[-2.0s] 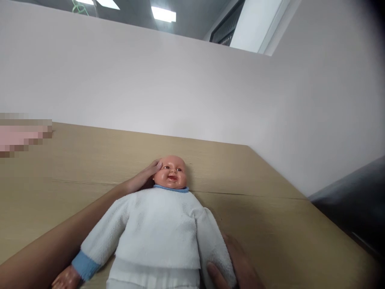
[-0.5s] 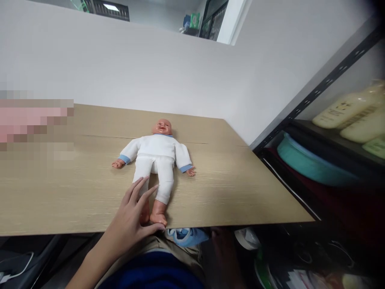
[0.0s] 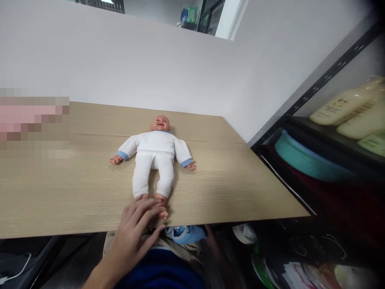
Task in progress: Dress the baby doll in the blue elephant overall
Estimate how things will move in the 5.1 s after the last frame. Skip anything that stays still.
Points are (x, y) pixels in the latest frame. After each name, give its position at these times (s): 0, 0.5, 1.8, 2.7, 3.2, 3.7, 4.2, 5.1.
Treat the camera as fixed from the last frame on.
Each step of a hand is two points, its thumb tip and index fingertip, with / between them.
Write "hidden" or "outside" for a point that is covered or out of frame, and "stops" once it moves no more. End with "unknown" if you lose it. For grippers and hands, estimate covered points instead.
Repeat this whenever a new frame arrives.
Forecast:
blue elephant overall: (185, 234) (185, 255) (173, 250) (158, 238) (131, 235) (126, 239) (134, 251) (138, 248)
left hand: (159, 224)/(164, 211) (158, 262)/(173, 267) (169, 216)/(176, 210) (137, 189)/(141, 195) (121, 183)/(128, 183) (102, 197)/(100, 189) (119, 243)/(132, 194) (118, 241)/(145, 215)

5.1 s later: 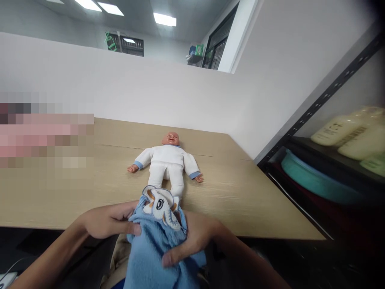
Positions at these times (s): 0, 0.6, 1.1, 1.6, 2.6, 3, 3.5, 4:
baby doll: (167, 164) (167, 164) (167, 164) (167, 164) (167, 164) (165, 152) (167, 154) (170, 155)
blue elephant overall: (158, 239) (170, 229) (171, 226) (169, 218) (163, 211) (169, 201) (171, 187) (177, 185)
left hand: (141, 232)/(161, 216) (147, 230)/(154, 230) (160, 218)/(159, 203) (156, 201)/(153, 194) (154, 201)/(156, 199) (151, 195)/(153, 184) (154, 184)/(153, 183) (163, 165)/(165, 158)
right hand: (164, 286)/(140, 239) (170, 225)/(157, 215) (169, 215)/(170, 194) (171, 205)/(168, 190) (165, 204)/(162, 190) (168, 196)/(166, 188) (166, 183)/(165, 174) (187, 179)/(179, 173)

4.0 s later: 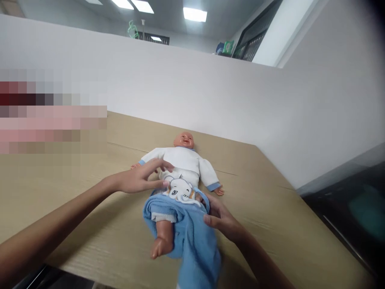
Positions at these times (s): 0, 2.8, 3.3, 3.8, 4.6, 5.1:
blue elephant overall: (185, 223) (187, 217) (189, 233) (189, 243) (187, 241) (185, 227)
left hand: (169, 187)/(174, 174) (171, 227)/(179, 219) (193, 237)/(194, 223) (179, 233)/(182, 215) (181, 233)/(193, 211) (181, 224)/(187, 215)
right hand: (203, 219)/(190, 199) (199, 246)/(195, 233) (193, 232)/(201, 213) (204, 253)/(204, 235) (190, 258)/(199, 227) (196, 240)/(209, 223)

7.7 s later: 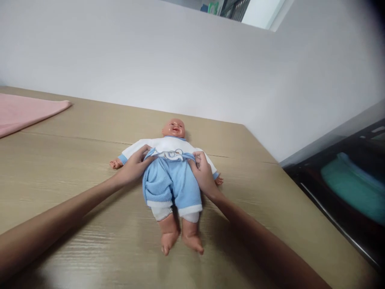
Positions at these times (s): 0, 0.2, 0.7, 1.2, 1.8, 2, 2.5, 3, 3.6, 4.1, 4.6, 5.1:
blue elephant overall: (171, 180) (172, 179) (171, 180) (170, 183) (170, 179) (170, 178) (170, 178) (169, 183) (167, 187) (167, 186) (161, 176) (163, 173)
left hand: (159, 155)/(155, 158) (159, 155)/(156, 157) (153, 154)/(148, 156) (158, 159)/(156, 158) (151, 153)/(150, 158) (153, 154)/(151, 156) (157, 232)/(142, 191) (148, 247)/(140, 219) (149, 157)/(145, 156) (145, 149)/(143, 150) (139, 149)/(139, 150) (130, 148)/(131, 150)
right hand: (187, 158)/(191, 157) (186, 157)/(187, 159) (190, 164)/(187, 161) (186, 166)/(189, 165) unknown

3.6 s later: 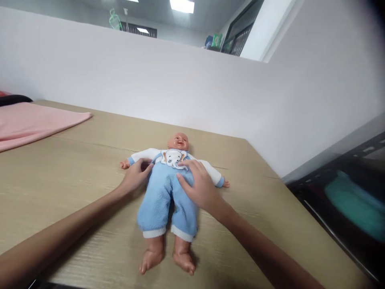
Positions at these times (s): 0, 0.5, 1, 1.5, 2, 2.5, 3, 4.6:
baby doll: (171, 177) (174, 178) (174, 179) (173, 180) (173, 175) (173, 177) (173, 178) (175, 183)
blue elephant overall: (170, 189) (170, 191) (165, 180) (167, 177) (167, 176) (168, 179) (169, 178) (172, 186)
left hand: (155, 163)/(152, 163) (152, 156)/(150, 158) (147, 156)/(147, 157) (140, 155)/(141, 156) (151, 145)/(149, 150) (161, 146)/(158, 149) (163, 145)/(160, 148) (170, 154)/(166, 149)
right hand: (177, 173)/(177, 167) (151, 156)/(141, 152) unknown

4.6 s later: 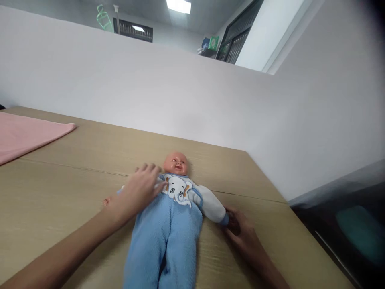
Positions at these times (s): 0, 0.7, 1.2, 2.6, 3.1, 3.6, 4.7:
left hand: (165, 183)/(160, 176) (198, 197)/(201, 194) (196, 194)/(194, 194) (188, 180)/(185, 179) (185, 177)/(183, 175) (186, 181)/(184, 179) (186, 180)/(184, 179)
right hand: (221, 222)/(223, 208) (200, 195)/(204, 185) (204, 205)/(200, 203) unknown

